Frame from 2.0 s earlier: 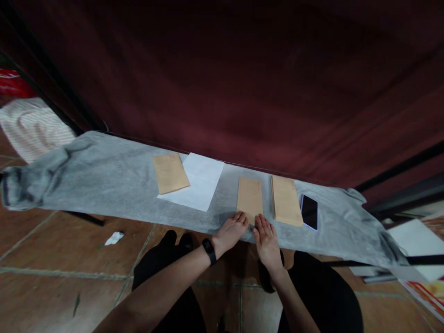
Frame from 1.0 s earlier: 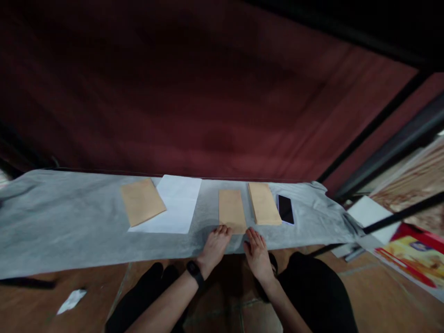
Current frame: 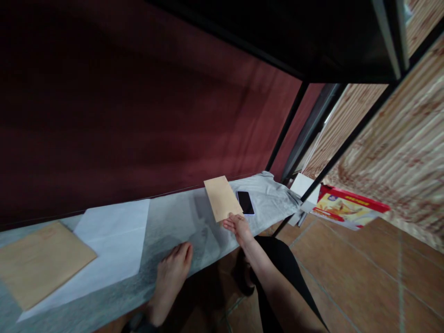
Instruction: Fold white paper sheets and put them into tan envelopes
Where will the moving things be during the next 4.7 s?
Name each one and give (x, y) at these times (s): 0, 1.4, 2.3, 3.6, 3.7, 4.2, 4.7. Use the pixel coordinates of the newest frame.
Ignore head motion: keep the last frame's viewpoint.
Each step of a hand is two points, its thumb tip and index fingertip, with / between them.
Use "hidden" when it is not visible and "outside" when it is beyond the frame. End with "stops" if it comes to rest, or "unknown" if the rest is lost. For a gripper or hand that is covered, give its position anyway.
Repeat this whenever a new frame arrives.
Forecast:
white paper sheet: (105, 248) (105, 248) (104, 247) (179, 231) stops
left hand: (188, 250)/(191, 251) (190, 250)/(194, 253) (132, 261)/(132, 257) (166, 253)/(157, 241) (168, 254)/(161, 241) (177, 248)/(175, 234) (179, 245)/(177, 232)
right hand: (228, 213)/(231, 219) (234, 217)/(232, 223) (203, 250)/(197, 240) (204, 227)/(201, 221) (206, 228)/(203, 219) (186, 246)/(186, 231) (190, 244)/(185, 231)

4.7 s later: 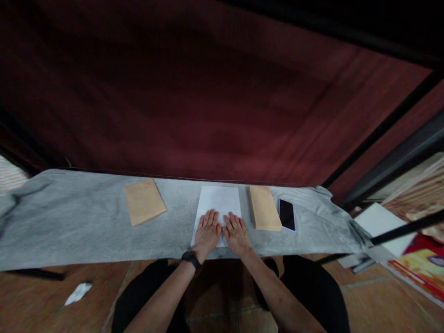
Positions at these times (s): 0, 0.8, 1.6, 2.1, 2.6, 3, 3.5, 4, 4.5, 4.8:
left hand: (218, 226)/(218, 215) (216, 208)/(215, 200) (206, 201)/(204, 192) (219, 223)/(222, 209) (210, 223)/(208, 210) (219, 251)/(224, 233) (219, 243)/(223, 230) (209, 236)/(207, 220) (227, 244)/(229, 228) (228, 247)/(230, 232)
right hand: (225, 229)/(224, 217) (227, 215)/(226, 208) (228, 197)/(232, 190) (219, 218)/(219, 207) (230, 231)/(233, 218) (229, 245)/(227, 230) (220, 231)/(220, 219) (229, 234)/(232, 221) (233, 240)/(237, 224) (231, 234)/(233, 221)

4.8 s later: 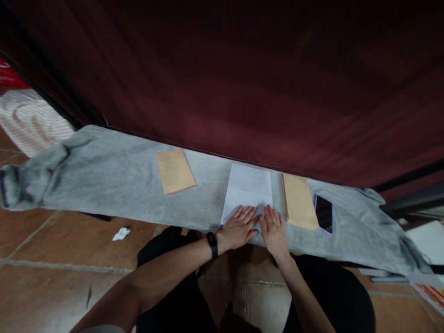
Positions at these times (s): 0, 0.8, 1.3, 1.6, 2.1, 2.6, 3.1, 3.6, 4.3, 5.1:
left hand: (257, 234)/(259, 219) (236, 212)/(234, 197) (250, 208)/(249, 195) (245, 206)/(247, 194) (236, 197)/(231, 184) (248, 191)/(249, 182) (242, 182)/(243, 174) (237, 180)/(234, 170) (248, 205)/(251, 193) (250, 206)/(250, 196)
right hand: (261, 221)/(262, 208) (255, 215)/(260, 203) (256, 214)/(260, 203) (248, 202)/(248, 192) (257, 201)/(262, 191) (257, 202)/(262, 191) (246, 180)/(246, 173) (258, 180)/(262, 173) (255, 200)/(257, 188) (262, 229)/(266, 214)

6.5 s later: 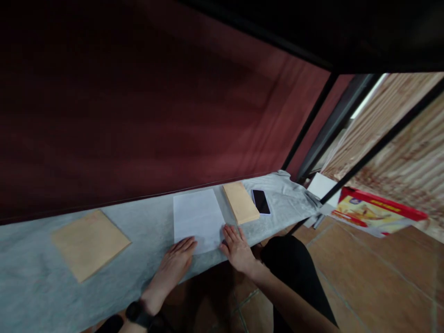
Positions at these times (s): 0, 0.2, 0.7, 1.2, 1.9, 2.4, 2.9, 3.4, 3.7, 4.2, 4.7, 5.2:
white paper sheet: (198, 219) (198, 219) (205, 229) (206, 234) (207, 225) stops
left hand: (187, 256)/(199, 244) (188, 255)/(201, 246) (187, 266)/(195, 252) (187, 255)/(190, 258) (184, 239)/(185, 241) (183, 237)/(183, 239) (182, 237)/(181, 231) (183, 237)/(182, 227) (183, 238)/(184, 230) (183, 235)/(183, 228) (204, 226)/(202, 215) (200, 227)/(199, 215)
right hand: (221, 246)/(221, 230) (207, 259)/(206, 241) (232, 250)/(224, 250) (233, 248)/(229, 245) (231, 234)/(228, 235) (230, 233)/(230, 222) (229, 234)/(230, 221) (207, 235)/(205, 223) (201, 235)/(201, 222) (215, 231)/(218, 218) (216, 230)/(217, 218) (202, 224)/(201, 215)

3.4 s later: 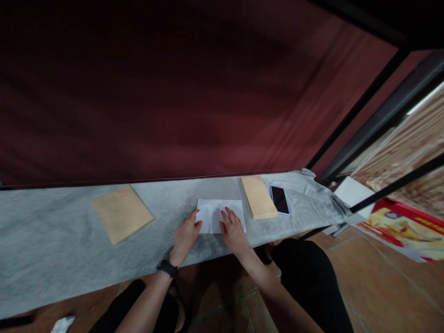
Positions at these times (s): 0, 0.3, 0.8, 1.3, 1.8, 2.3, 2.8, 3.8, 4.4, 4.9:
left hand: (199, 222)/(198, 212) (199, 223)/(200, 215) (199, 220)/(199, 213) (220, 214)/(218, 203) (215, 215)/(215, 203) (205, 214)/(201, 203) (219, 226)/(218, 212) (204, 225)/(202, 212) (213, 235)/(216, 223) (211, 233)/(218, 231)
right hand: (222, 224)/(221, 212) (216, 222)/(217, 210) (230, 221)/(233, 209) (231, 220)/(233, 209) (218, 212)/(217, 204) (229, 214)/(233, 203) (230, 215)/(235, 204) (231, 228)/(237, 214) (232, 237)/(232, 223) (226, 233)/(221, 221)

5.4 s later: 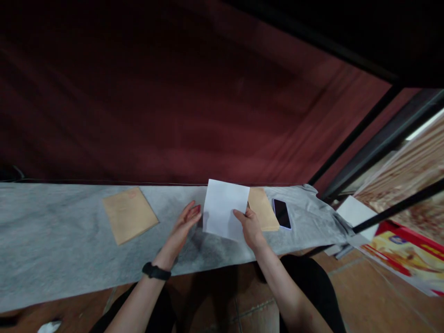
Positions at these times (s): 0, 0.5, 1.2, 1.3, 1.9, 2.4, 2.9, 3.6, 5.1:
white paper sheet: (225, 210) (221, 218) (214, 222) (214, 223) (214, 225) (214, 226) (212, 206) (214, 228) (215, 227)
left hand: (198, 212)/(195, 201) (210, 219)/(210, 217) (201, 224)/(202, 214) (201, 225)/(201, 213) (221, 240)/(222, 227) (202, 217)/(196, 207) (200, 209)/(199, 207) (208, 255)/(221, 241) (207, 260)/(216, 248)
right hand: (234, 210)/(232, 207) (230, 213)/(230, 209) (216, 239)/(214, 226) (213, 241)/(213, 228) (223, 245)/(225, 230) (228, 219)/(227, 213) (230, 198)/(228, 196) (226, 232)/(218, 224) (222, 235)/(221, 223)

